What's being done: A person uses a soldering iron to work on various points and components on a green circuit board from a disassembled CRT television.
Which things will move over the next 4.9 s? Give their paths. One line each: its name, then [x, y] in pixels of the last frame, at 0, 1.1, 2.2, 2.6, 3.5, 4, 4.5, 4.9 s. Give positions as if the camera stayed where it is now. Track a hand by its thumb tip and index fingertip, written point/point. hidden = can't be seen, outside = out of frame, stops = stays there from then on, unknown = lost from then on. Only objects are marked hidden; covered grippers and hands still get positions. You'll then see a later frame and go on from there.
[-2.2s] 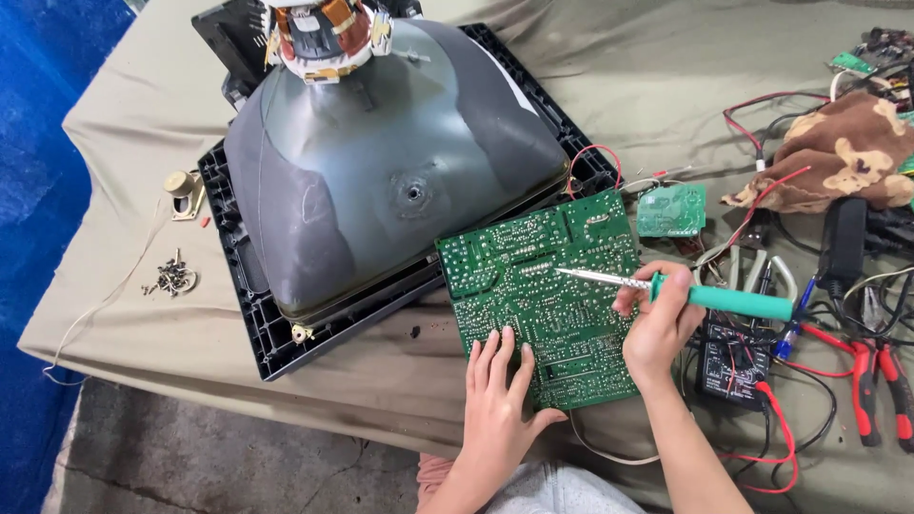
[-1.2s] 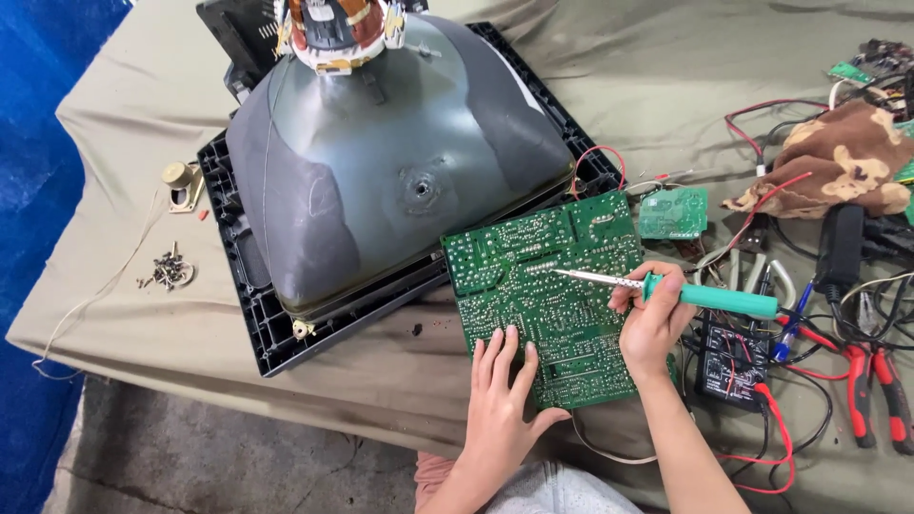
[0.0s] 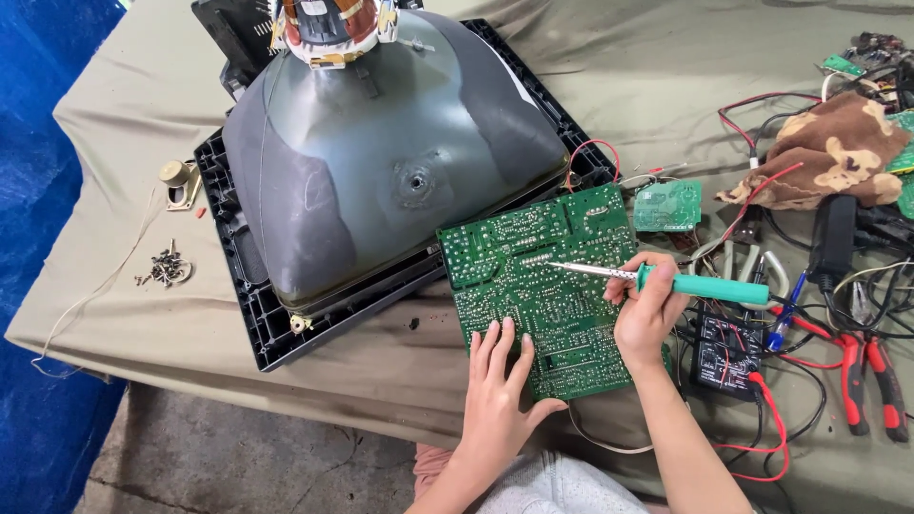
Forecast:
right hand: [664, 264]/[630, 270] [664, 264]/[628, 269] [663, 265]/[629, 269] [665, 264]/[630, 268] [676, 265]/[638, 270] [683, 270]/[634, 272] [684, 268]/[639, 271] [678, 246]/[641, 260]

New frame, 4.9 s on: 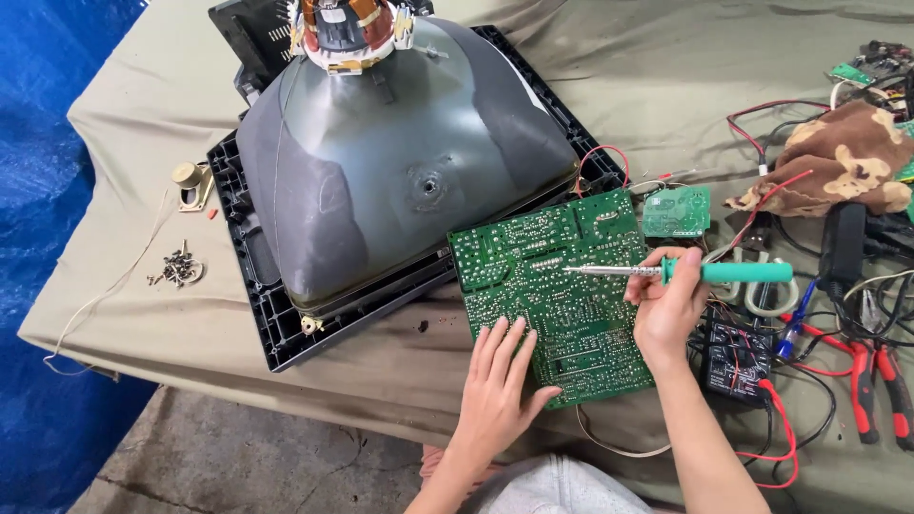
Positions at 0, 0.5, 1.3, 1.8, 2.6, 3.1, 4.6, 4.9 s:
left hand: [561, 386]/[534, 333] [543, 373]/[520, 324] stops

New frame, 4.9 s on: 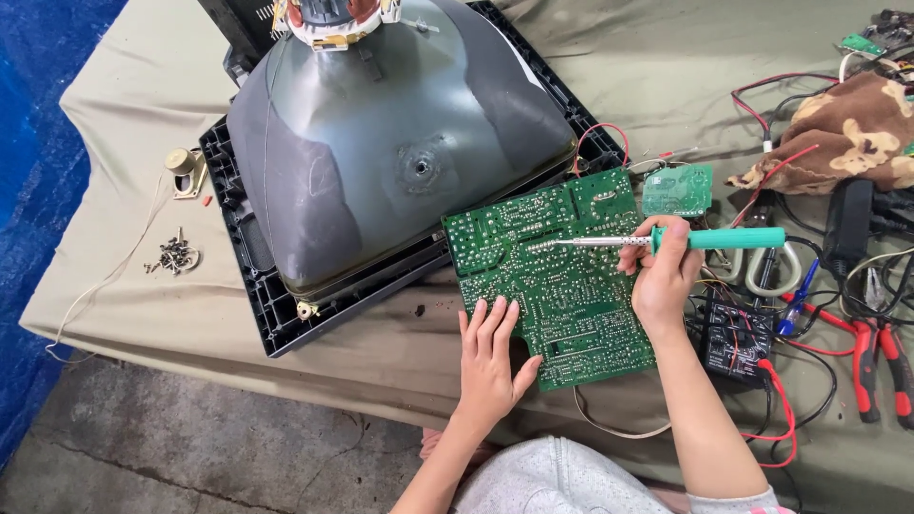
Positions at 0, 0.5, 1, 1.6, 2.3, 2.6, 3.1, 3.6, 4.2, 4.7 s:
soldering iron with teal handle: [670, 240] [667, 240] [667, 240] [669, 239] [671, 239] [670, 238] [669, 240] [690, 258] [664, 249] [654, 249]
right hand: [684, 224]/[638, 234] [682, 223]/[638, 233] [682, 224]/[637, 234] [682, 224]/[639, 233] [685, 223]/[640, 234] [686, 224]/[640, 234] [683, 224]/[639, 234] [711, 238]/[657, 249] [682, 228]/[634, 242] [669, 231]/[625, 240]

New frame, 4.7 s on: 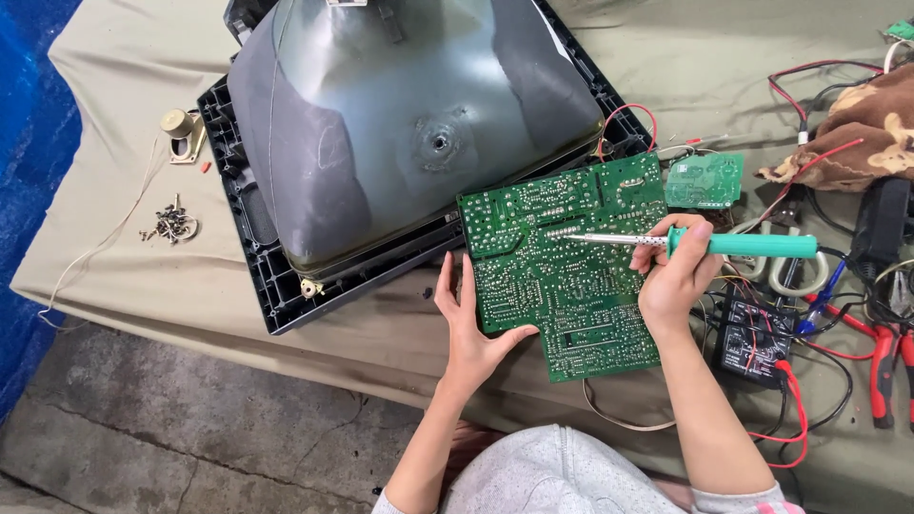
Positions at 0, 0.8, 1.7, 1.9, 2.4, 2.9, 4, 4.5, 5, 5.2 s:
left hand: [540, 333]/[462, 255] [543, 333]/[464, 253] [543, 333]/[464, 253] [541, 334]/[464, 253] [543, 331]/[467, 252] [542, 333]/[465, 253] [531, 330]/[458, 259] [536, 334]/[533, 312] [540, 343]/[540, 312] [542, 344]/[542, 313]

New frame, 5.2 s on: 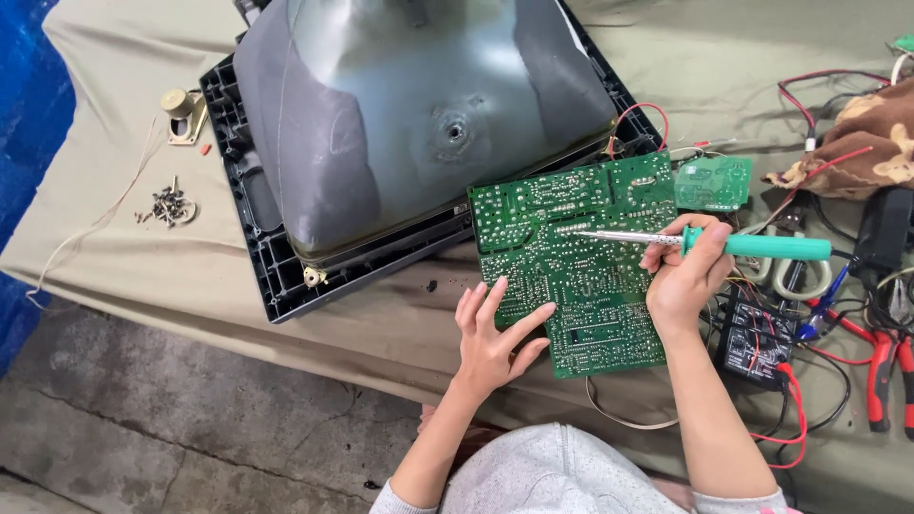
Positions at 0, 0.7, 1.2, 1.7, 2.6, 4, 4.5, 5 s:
soldering iron with teal handle: [701, 241] [704, 240] [707, 242] [703, 240] [706, 240] [694, 239] [697, 239] [776, 280]
left hand: [549, 341]/[552, 310] [554, 337]/[558, 307] [556, 338]/[557, 305] [557, 336]/[559, 303] [558, 333]/[559, 303] [556, 335]/[555, 302] [556, 335]/[555, 303] [569, 353]/[556, 302]
right hand: [725, 227]/[669, 229] [726, 226]/[669, 231] [726, 229]/[670, 230] [726, 228]/[669, 230] [729, 227]/[671, 229] [714, 228]/[660, 230] [717, 230]/[662, 229] [806, 270]/[742, 263]

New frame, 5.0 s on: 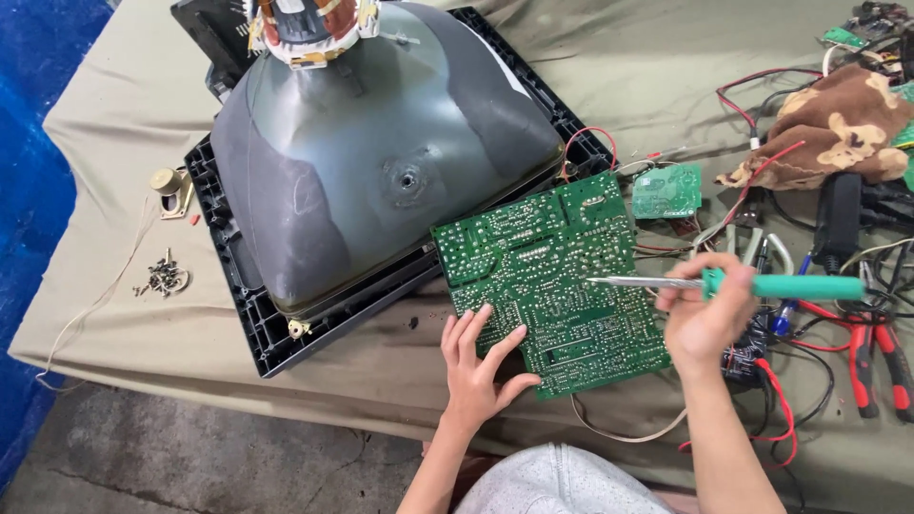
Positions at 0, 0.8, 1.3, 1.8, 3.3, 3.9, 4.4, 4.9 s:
soldering iron with teal handle: [723, 284] [764, 323] [745, 329] [710, 346] [720, 305] [717, 308] stops
left hand: [542, 377]/[523, 329] [455, 309]/[474, 285] [461, 294]/[485, 301] [469, 311]/[464, 286] [582, 391]/[568, 382] stops
right hand: [746, 272]/[692, 271] [803, 310]/[737, 314] [779, 315]/[719, 319] [739, 332]/[679, 331] [750, 299]/[698, 288] [738, 302]/[694, 288] [730, 296]/[684, 284] [730, 298]/[685, 285]

